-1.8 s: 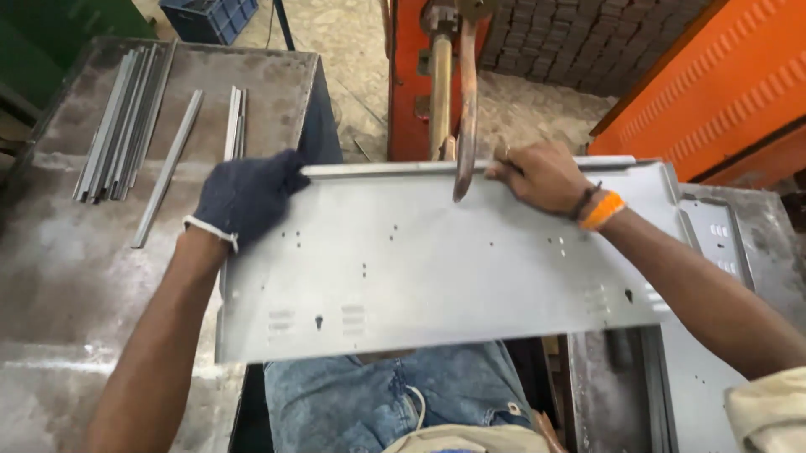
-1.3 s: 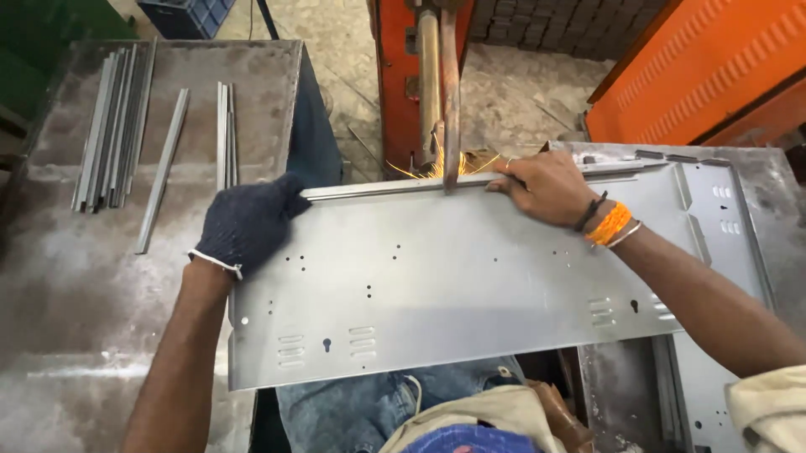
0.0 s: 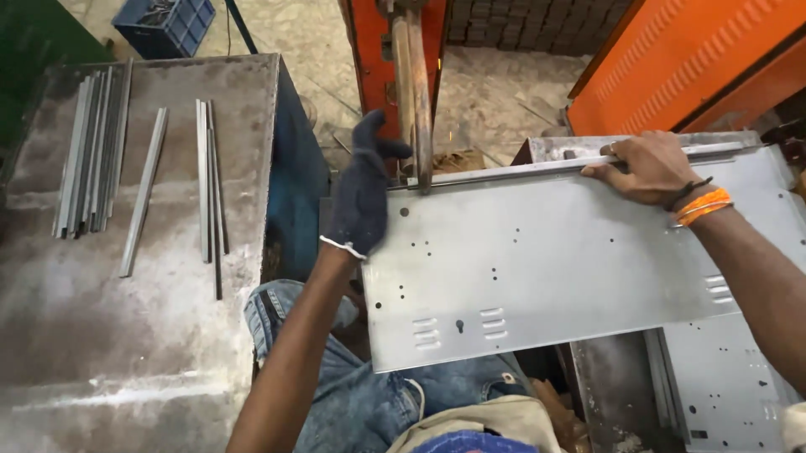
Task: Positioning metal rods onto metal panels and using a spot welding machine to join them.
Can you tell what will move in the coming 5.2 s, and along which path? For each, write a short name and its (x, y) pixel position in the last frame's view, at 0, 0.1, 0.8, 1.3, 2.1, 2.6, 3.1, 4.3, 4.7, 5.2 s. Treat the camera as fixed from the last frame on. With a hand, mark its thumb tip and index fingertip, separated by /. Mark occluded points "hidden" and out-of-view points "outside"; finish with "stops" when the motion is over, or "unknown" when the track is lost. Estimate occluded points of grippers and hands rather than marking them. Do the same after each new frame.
grey vented metal panel: (586, 258) (588, 263) (420, 278) (368, 295) (260, 309) (264, 330) (370, 375) outside outside (197, 393)
long metal guide rod: (592, 174) (590, 175) (454, 171) (409, 187) (356, 199) (349, 209) (413, 256) (500, 264) (407, 295) (529, 316)
thin metal channel strip: (573, 165) (575, 167) (409, 175) (358, 193) (274, 209) (283, 220) (334, 287) outside outside hidden
left hand: (372, 128)/(382, 114) (373, 119)/(382, 112) (254, 207)/(243, 194) (358, 210)/(345, 187) (317, 213)/(290, 215) (317, 226)/(285, 233) (381, 278)/(347, 282) (138, 403)/(139, 403) (95, 437)/(84, 426) (498, 303)/(503, 293)
right hand: (586, 171)/(621, 170) (590, 173)/(628, 172) (509, 168)/(523, 160) (464, 178)/(482, 177) (463, 181)/(465, 170) (472, 181)/(485, 181) (467, 273)/(463, 228) (567, 300)/(575, 302) (452, 307)/(457, 303) (518, 324)/(528, 315)

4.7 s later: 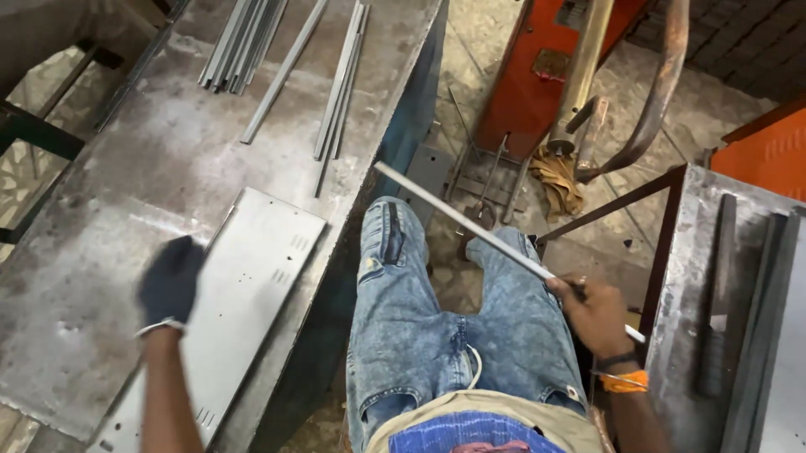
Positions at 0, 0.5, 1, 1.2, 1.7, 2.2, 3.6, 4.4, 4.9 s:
grey vented metal panel: (214, 330) (348, 244) stops
grey vented metal panel: (787, 365) (787, 365) (787, 365) outside outside (777, 266) (640, 187) (607, 165) (588, 175)
long metal guide rod: (510, 252) (631, 325) (754, 423) (765, 419) outside outside (768, 228) (669, 121) (659, 82)
thin metal channel strip: (170, 315) hidden hidden hidden hidden hidden (213, 234) stops
left hand: (207, 251)/(199, 238) (611, 298)/(615, 292) (676, 336)/(674, 328) (676, 341)/(673, 337) (780, 419)/(771, 375) (657, 290)/(676, 245) (520, 244)/(521, 198) (470, 119)/(480, 16) (455, 24)/(455, 9)
right hand: (555, 282)/(558, 281) (611, 327)/(624, 325) (737, 386)/(762, 390) (756, 390)/(768, 387) (788, 363)/(788, 360) outside/(784, 306) (700, 238)/(710, 218) (675, 130)/(693, 123) (661, 88)/(678, 102)

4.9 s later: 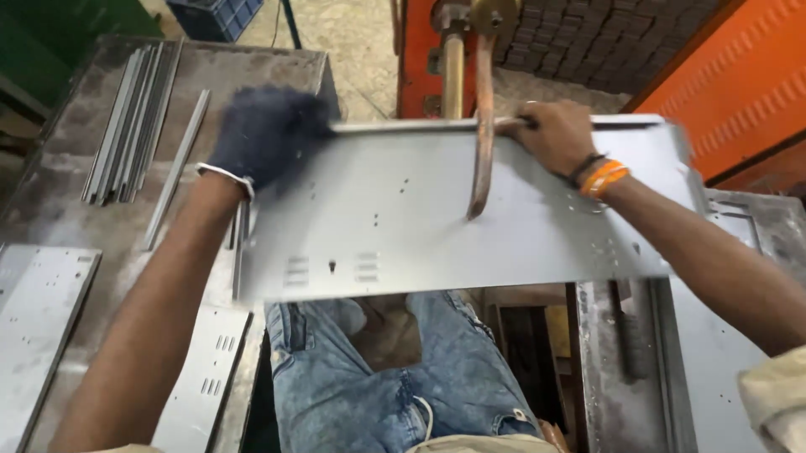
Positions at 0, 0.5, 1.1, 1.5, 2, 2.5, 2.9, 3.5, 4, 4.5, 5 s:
grey vented metal panel: (466, 211) (487, 211) (484, 209) (464, 198) (466, 206) (470, 201) (472, 198) (469, 199) (474, 196) (463, 205) (478, 264)
long metal guide rod: (497, 125) (534, 138) (532, 135) (496, 121) (488, 119) (489, 123) (480, 121) (475, 124) (482, 122) (497, 129) (511, 182)
thin metal channel strip: hidden (247, 177) (253, 226) (213, 168) (439, 171) (463, 116) (466, 117) (468, 118) (469, 117) (464, 123) (481, 174)
left hand: (315, 117)/(313, 104) (242, 247)/(230, 248) (248, 284)/(258, 282) (89, 277)/(101, 272) (310, 168)/(302, 159) (309, 115)/(303, 117) (306, 125)/(305, 120) (281, 98)/(294, 80) (316, 116)/(317, 101) (314, 129)/(313, 124) (335, 182)/(329, 172)
right hand: (508, 125)/(526, 132) (552, 156)/(558, 145) (538, 141)/(541, 128) (509, 125)/(513, 113) (502, 124)/(500, 118) (504, 125)/(505, 112) (507, 122)/(503, 115) (504, 124)/(501, 115) (505, 123)/(507, 118) (519, 129)/(531, 130) (545, 186)/(550, 182)

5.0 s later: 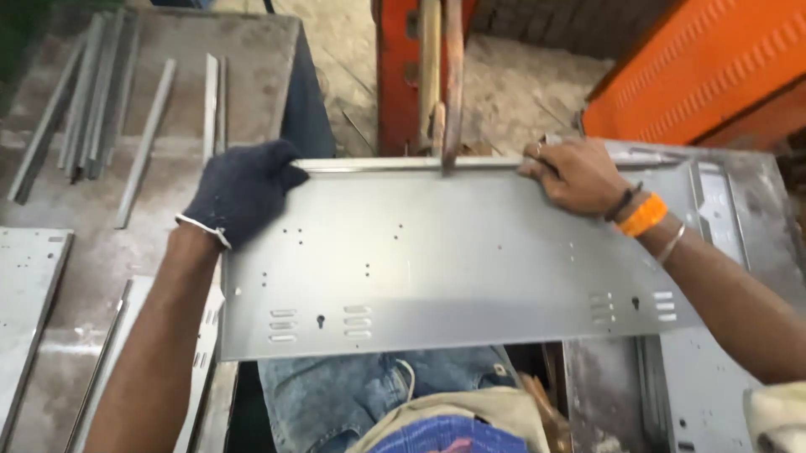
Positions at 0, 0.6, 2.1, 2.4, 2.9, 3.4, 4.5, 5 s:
grey vented metal panel: (460, 258) (498, 262) (622, 248) (487, 246) (412, 259) (407, 275) (309, 290) (375, 341)
long metal guide rod: (491, 169) (516, 172) (619, 167) (506, 155) (439, 169) (442, 183) (375, 183) (437, 254)
thin metal channel strip: (460, 162) (506, 167) (631, 153) (500, 149) (421, 161) (410, 179) (319, 193) (373, 275)
left hand: (304, 178)/(298, 167) (338, 178)/(332, 167) (443, 143)/(441, 91) (321, 169)/(304, 153) (292, 171)/(288, 135) (432, 188)/(412, 179) (342, 205)/(310, 203) (405, 269)/(371, 265)
right hand: (527, 172)/(531, 167) (538, 177)/(567, 167) (631, 168)/(658, 160) (542, 166)/(557, 148) (512, 171)/(529, 173) (515, 183)/(537, 186) (511, 170)/(512, 167) (500, 270)/(505, 234)

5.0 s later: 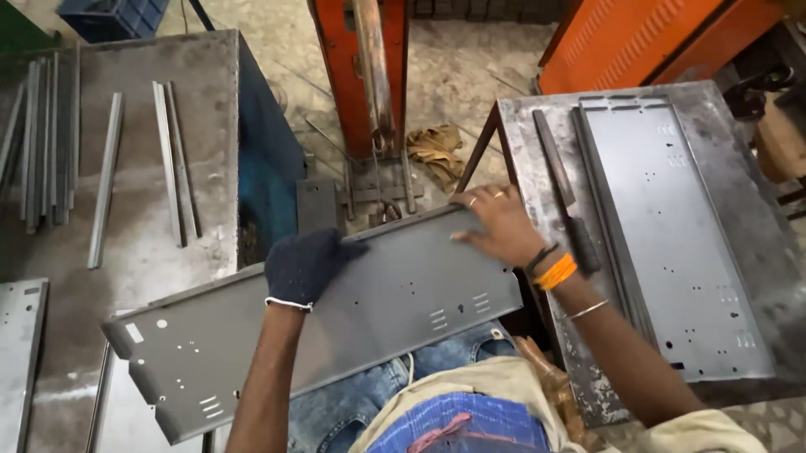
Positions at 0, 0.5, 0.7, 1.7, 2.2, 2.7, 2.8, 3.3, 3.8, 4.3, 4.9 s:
grey vented metal panel: (327, 317) (296, 334) (291, 348) outside (97, 376) stops
grey vented metal panel: (667, 239) (667, 239) (667, 239) (667, 239) (667, 239) (667, 239) (689, 215) (700, 224) (663, 215) (594, 151) (372, 178)
long metal guide rod: (390, 228) (356, 248) (383, 243) (365, 264) (557, 226) (631, 260) (639, 259) (669, 236) (605, 208) (627, 180) (592, 167)
thin metal channel strip: (309, 252) (307, 260) (310, 260) outside (66, 387) stops
left hand: (361, 248)/(329, 251) (353, 264)/(329, 250) (345, 270)/(320, 257) (146, 342)/(147, 324) (487, 198)/(495, 201) (525, 232)/(527, 239) (528, 233)/(530, 240) (541, 248)/(543, 257) (618, 271)/(605, 250) (493, 212)/(488, 179) (294, 220)/(267, 183)
right hand: (454, 232)/(453, 196) (369, 260)/(375, 220) (418, 245)/(422, 234) (397, 277)/(404, 272) (545, 224)/(548, 219) (609, 249)/(627, 236) (615, 244)/(632, 238) (633, 232)/(650, 234) (591, 210)/(593, 215) (617, 178)/(595, 179) (571, 154)/(571, 153)

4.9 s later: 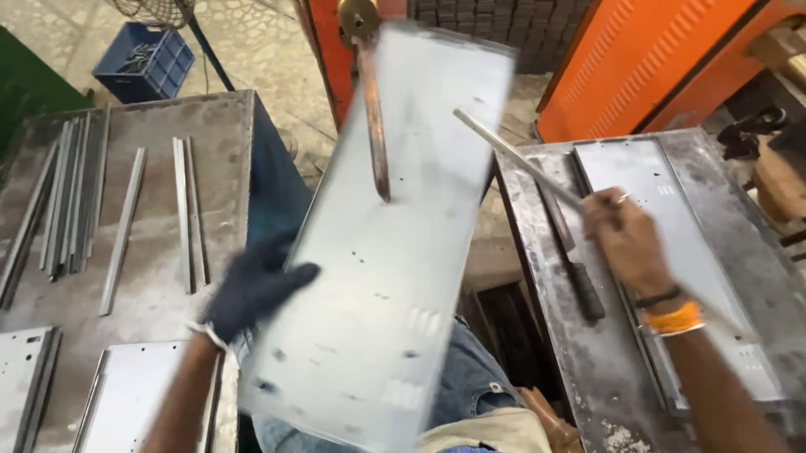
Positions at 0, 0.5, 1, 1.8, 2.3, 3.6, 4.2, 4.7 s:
grey vented metal panel: (384, 239) (398, 235) (419, 236) (376, 221) (390, 229) (402, 228) stops
long metal guide rod: (602, 220) (417, 176) (447, 149) (454, 165) (442, 154) (421, 146) (404, 148) (404, 151)
thin metal channel strip: (183, 216) (183, 216) (186, 214) (191, 211) (219, 299) (384, 147) stops
left hand: (315, 273)/(292, 237) (288, 252)/(268, 174) (167, 173)/(168, 166) (225, 284)/(215, 287) (222, 334)/(238, 329) (280, 179)/(266, 171) (230, 192)/(229, 188) (229, 192)/(229, 184)
right hand: (580, 208)/(580, 207) (425, 173)/(434, 163) (441, 154)/(475, 162) (452, 170)/(462, 162) (442, 160)/(450, 155) (420, 150)/(425, 139) (418, 145)/(420, 136) (409, 151)/(438, 147)

